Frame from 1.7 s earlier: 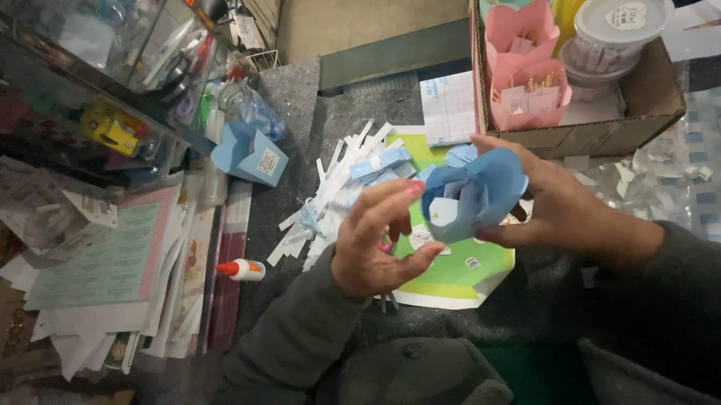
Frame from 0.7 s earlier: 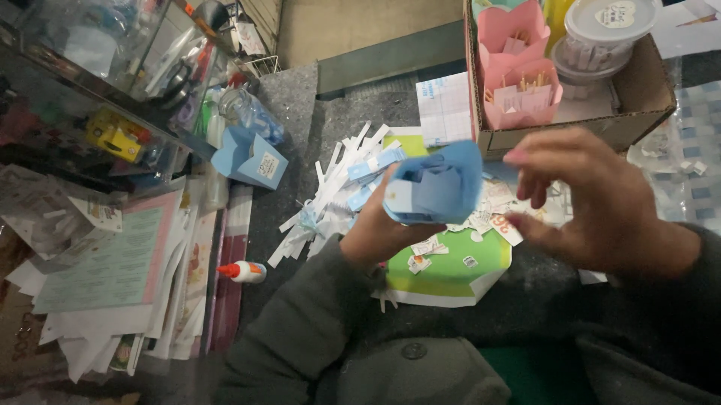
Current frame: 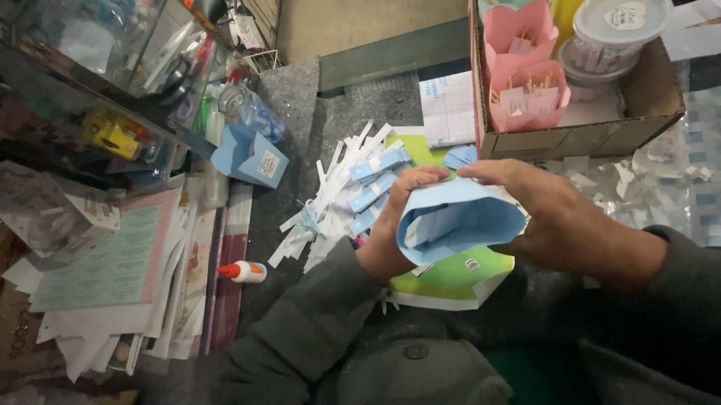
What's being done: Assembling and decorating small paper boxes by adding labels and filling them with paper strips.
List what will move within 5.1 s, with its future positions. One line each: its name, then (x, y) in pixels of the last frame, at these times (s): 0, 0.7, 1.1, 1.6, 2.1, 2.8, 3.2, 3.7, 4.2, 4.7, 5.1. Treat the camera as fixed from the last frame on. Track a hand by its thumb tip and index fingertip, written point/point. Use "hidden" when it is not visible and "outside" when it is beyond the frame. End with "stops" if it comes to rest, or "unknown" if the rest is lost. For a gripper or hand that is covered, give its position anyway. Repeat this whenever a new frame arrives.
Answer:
blue paper box with folded blue papers: (460, 218) (457, 208) (452, 212) (448, 208) (444, 199) (451, 208) (450, 207) (458, 207) stops
bundle of flat blue paper pieces: (437, 224) (452, 236) (459, 242) (462, 243) (449, 231) (459, 218) (464, 210) (474, 196) (481, 194) (488, 187) (483, 201)
left hand: (459, 243)/(432, 180) (449, 224)/(430, 175) (445, 220)/(425, 174) (435, 217)/(414, 174) (430, 212)/(410, 163) (431, 227)/(422, 178) (440, 233)/(423, 172) (444, 237)/(435, 179) (446, 240)/(436, 182) (446, 239)/(438, 183) (447, 236)/(434, 177)
right hand: (481, 245)/(464, 170) (479, 291)/(476, 255) (488, 299)/(491, 266) (492, 309)/(505, 273) (478, 295)/(460, 233) (481, 291)/(470, 240) (515, 234)/(483, 198) (519, 191)/(510, 183) (523, 182)/(516, 180) (535, 170)/(524, 172) (535, 185)/(526, 178)

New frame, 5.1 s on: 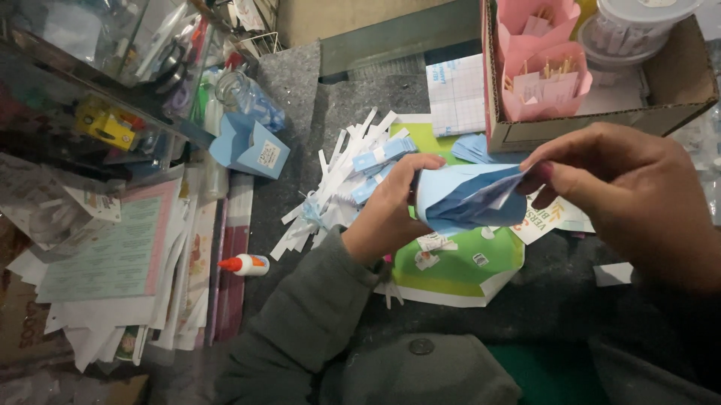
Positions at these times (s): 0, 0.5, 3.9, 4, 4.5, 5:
blue paper box with folded blue papers: (467, 197) (463, 177) (611, 85) stops
blue paper box with toothpick flags: (249, 146) (249, 146) (356, 156) (370, 153) (416, 180) (422, 189)
bundle of flat blue paper pieces: (492, 189) (473, 186) hidden hidden hidden hidden
left hand: (453, 225)/(440, 164) (455, 224)/(438, 161) (320, 186)/(312, 171) (335, 185)/(333, 172) (378, 190)/(387, 182) (379, 194)/(397, 176)
right hand: (548, 172)/(539, 165) (524, 219)/(525, 159) (584, 152)/(573, 133) (560, 168)/(547, 146) (519, 211)/(512, 190) (508, 218)/(508, 199)

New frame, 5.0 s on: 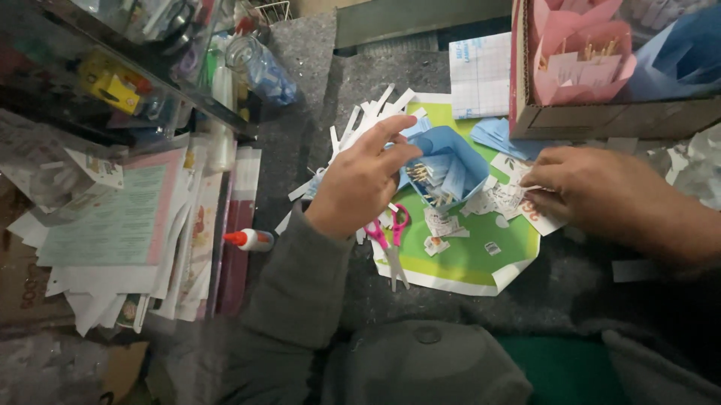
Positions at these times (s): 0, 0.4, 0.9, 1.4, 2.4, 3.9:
blue paper box with toothpick flags: (444, 169) (458, 163) stops
left hand: (394, 173)/(414, 155) (393, 168)/(420, 144) (407, 199)/(418, 187) (415, 213)/(435, 204) (473, 259)/(477, 253) (499, 228)/(497, 218)
right hand: (527, 206)/(528, 187) (519, 214)/(510, 196) (541, 214)/(505, 204) (514, 213)/(509, 196) (524, 235)/(493, 228) (518, 237)/(507, 217)

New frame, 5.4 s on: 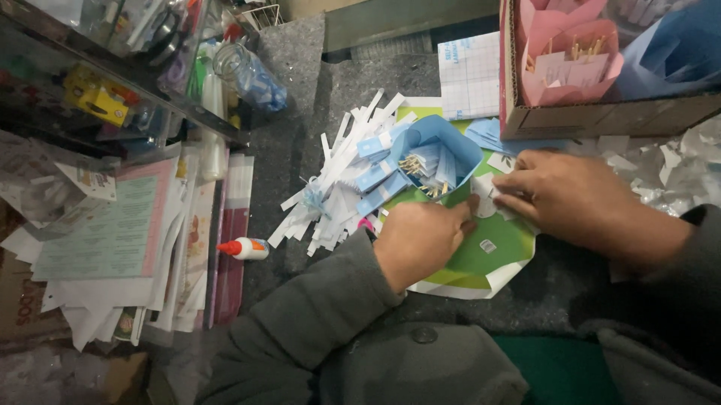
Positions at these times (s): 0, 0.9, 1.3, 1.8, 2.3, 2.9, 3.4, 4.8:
left hand: (471, 227)/(474, 204) (475, 223)/(478, 222) (468, 226)/(466, 228) (488, 231)/(488, 218) (482, 225)/(493, 227) (483, 244)/(473, 248) (471, 247)/(464, 244) (474, 250)/(458, 247)
right hand: (501, 206)/(500, 184) (497, 202)/(495, 187) (495, 200)/(494, 190) (522, 214)/(513, 198) (548, 244)/(503, 226) (523, 194)/(524, 177) (503, 207)/(505, 185) (502, 206)/(501, 192)

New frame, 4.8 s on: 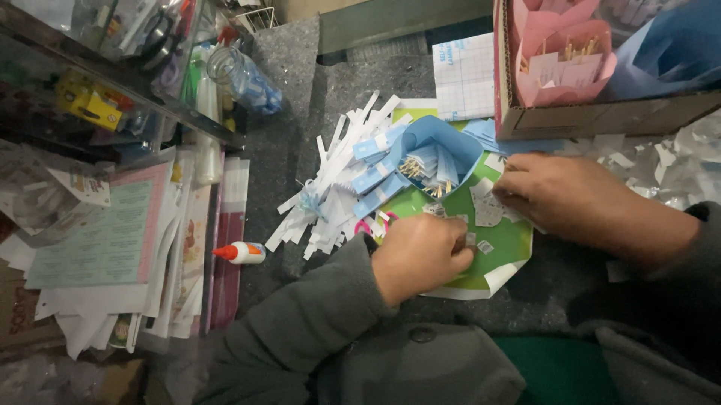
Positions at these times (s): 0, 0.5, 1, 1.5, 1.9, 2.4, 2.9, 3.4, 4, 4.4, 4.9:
small white printed label: (499, 189) (506, 199) (491, 220) (493, 225) (490, 234) stops
left hand: (471, 250)/(455, 247) (487, 241)/(482, 235) (482, 234)/(485, 236) (483, 235)/(481, 244) (484, 236)/(487, 244) (486, 233)/(487, 237) stops
right hand: (499, 206)/(497, 191) (511, 201)/(511, 200) (503, 224)/(501, 228) (500, 232)/(484, 223) (506, 245)/(491, 232) (502, 248)/(489, 224) stops

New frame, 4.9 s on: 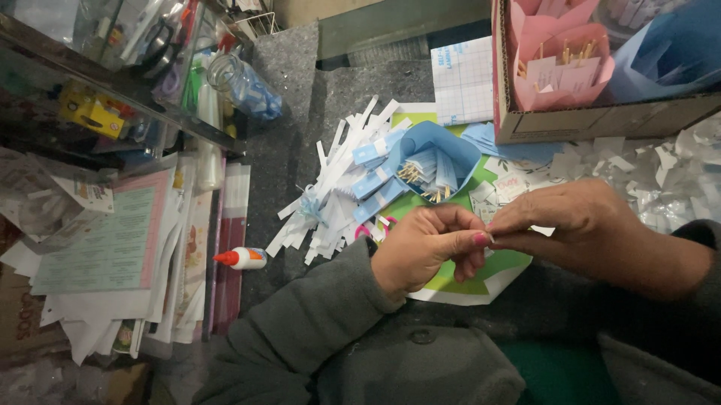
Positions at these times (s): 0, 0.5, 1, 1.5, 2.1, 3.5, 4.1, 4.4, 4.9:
right hand: (498, 254)/(488, 231) (498, 252)/(490, 230) (496, 251)/(489, 229) (496, 248)/(486, 226) (497, 239)/(482, 225) (499, 230)/(494, 234) (494, 225)/(493, 236) (499, 232)/(493, 236) (500, 232)/(495, 237)

